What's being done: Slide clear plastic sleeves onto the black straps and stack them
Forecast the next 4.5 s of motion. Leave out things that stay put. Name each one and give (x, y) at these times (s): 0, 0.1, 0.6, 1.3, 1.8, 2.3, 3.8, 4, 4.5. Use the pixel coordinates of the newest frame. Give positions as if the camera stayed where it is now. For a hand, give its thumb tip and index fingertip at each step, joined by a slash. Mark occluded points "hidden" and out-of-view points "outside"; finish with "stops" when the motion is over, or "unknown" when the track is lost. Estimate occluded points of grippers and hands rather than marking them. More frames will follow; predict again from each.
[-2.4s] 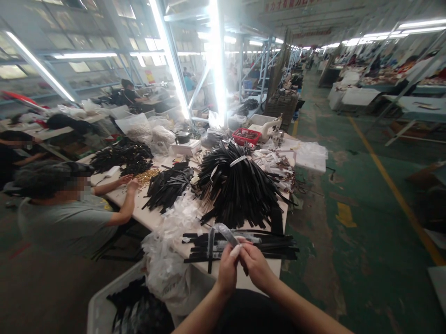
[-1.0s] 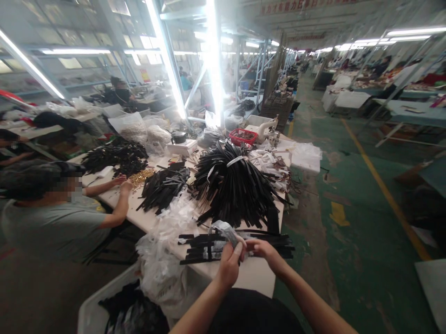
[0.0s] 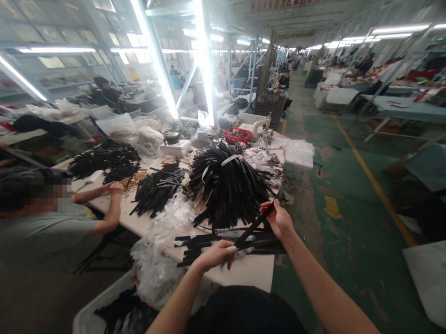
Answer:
black strap: (244, 237) (230, 226) (223, 234) (245, 244) (230, 239) hidden hidden hidden hidden
clear plastic sleeve: (230, 248) (224, 243) (219, 228) (234, 246) (220, 240) hidden hidden hidden hidden
black strap: hidden hidden hidden hidden (243, 191) (237, 196) (215, 231) (220, 230) (225, 239)
clear plastic sleeve: hidden hidden hidden hidden hidden (192, 222) (203, 217) (203, 218) (197, 227)
left hand: (235, 246)/(233, 255) (228, 231)/(228, 239) (215, 221)/(218, 219) (227, 248)/(222, 247) (208, 242)/(206, 236) (193, 224)/(194, 221) (209, 216)/(207, 215) (211, 220)/(212, 221) (216, 232)/(219, 236)
right hand: (272, 200)/(263, 204) (264, 208)/(255, 209) (236, 245)/(234, 263) (269, 226)/(270, 228) (240, 193)/(242, 191) (239, 197)/(238, 196) (217, 222)/(219, 226) (221, 224)/(221, 231) (214, 238)/(216, 241)

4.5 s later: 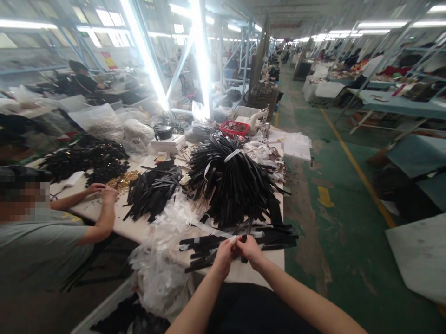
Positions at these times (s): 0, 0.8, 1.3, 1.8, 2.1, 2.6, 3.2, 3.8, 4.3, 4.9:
black strap: (245, 240) (254, 246) (239, 256) (242, 259) (241, 261) (237, 259) (235, 269) (246, 266) (237, 259) (230, 246)
clear plastic sleeve: (213, 230) (222, 229) (213, 238) (220, 227) (212, 224) (208, 218) (212, 234) (225, 238) (226, 243) (222, 234)
left hand: (235, 234)/(237, 238) (237, 229)/(241, 231) (230, 230)/(233, 231) (230, 230)/(234, 229) (229, 232)/(232, 231) (219, 223)/(224, 223) (213, 229)/(220, 228) (232, 233)/(236, 234) (226, 228)/(231, 230) (228, 228)/(231, 230)
right hand: (233, 241)/(235, 244) (235, 235)/(235, 245) (236, 248)/(237, 256) (234, 243)/(235, 252) (235, 243)/(237, 255) (233, 243)/(234, 255) (230, 249)/(230, 261) (234, 243)/(235, 256) stops

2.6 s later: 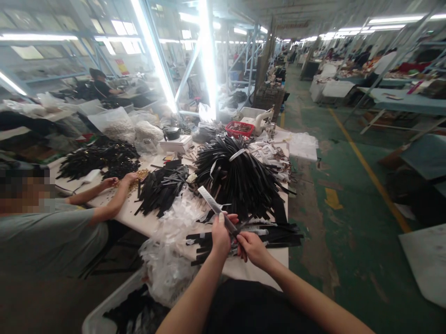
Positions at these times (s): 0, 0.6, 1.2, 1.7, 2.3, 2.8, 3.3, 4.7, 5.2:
black strap: (239, 238) (237, 244) (247, 244) (239, 239) (233, 229) (243, 218) (252, 214) (244, 246) (236, 225)
clear plastic sleeve: (214, 204) (218, 216) (229, 221) (230, 226) (226, 218) (238, 208) (245, 221) (247, 244) (237, 224)
left hand: (224, 215)/(228, 216) (218, 220)/(224, 220) (236, 224)/(239, 227) (230, 220)/(235, 223) (232, 221)/(235, 222) (237, 223)/(245, 221) (248, 228)/(244, 239) (233, 257)/(232, 253) (232, 232)/(234, 232)
right hand: (236, 234)/(237, 245) (234, 239)/(234, 250) (238, 234)/(239, 246) (239, 235)/(239, 248) (238, 236)/(240, 249) (240, 210)/(237, 216) (260, 204)/(252, 211) (246, 212)/(245, 220) (246, 209)/(243, 215)

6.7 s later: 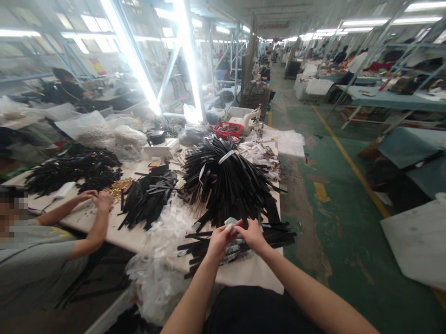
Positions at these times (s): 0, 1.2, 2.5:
black strap: (244, 224) (241, 241) (244, 261)
right hand: (236, 226)/(238, 227) (237, 232)/(236, 243) (233, 244)/(233, 253)

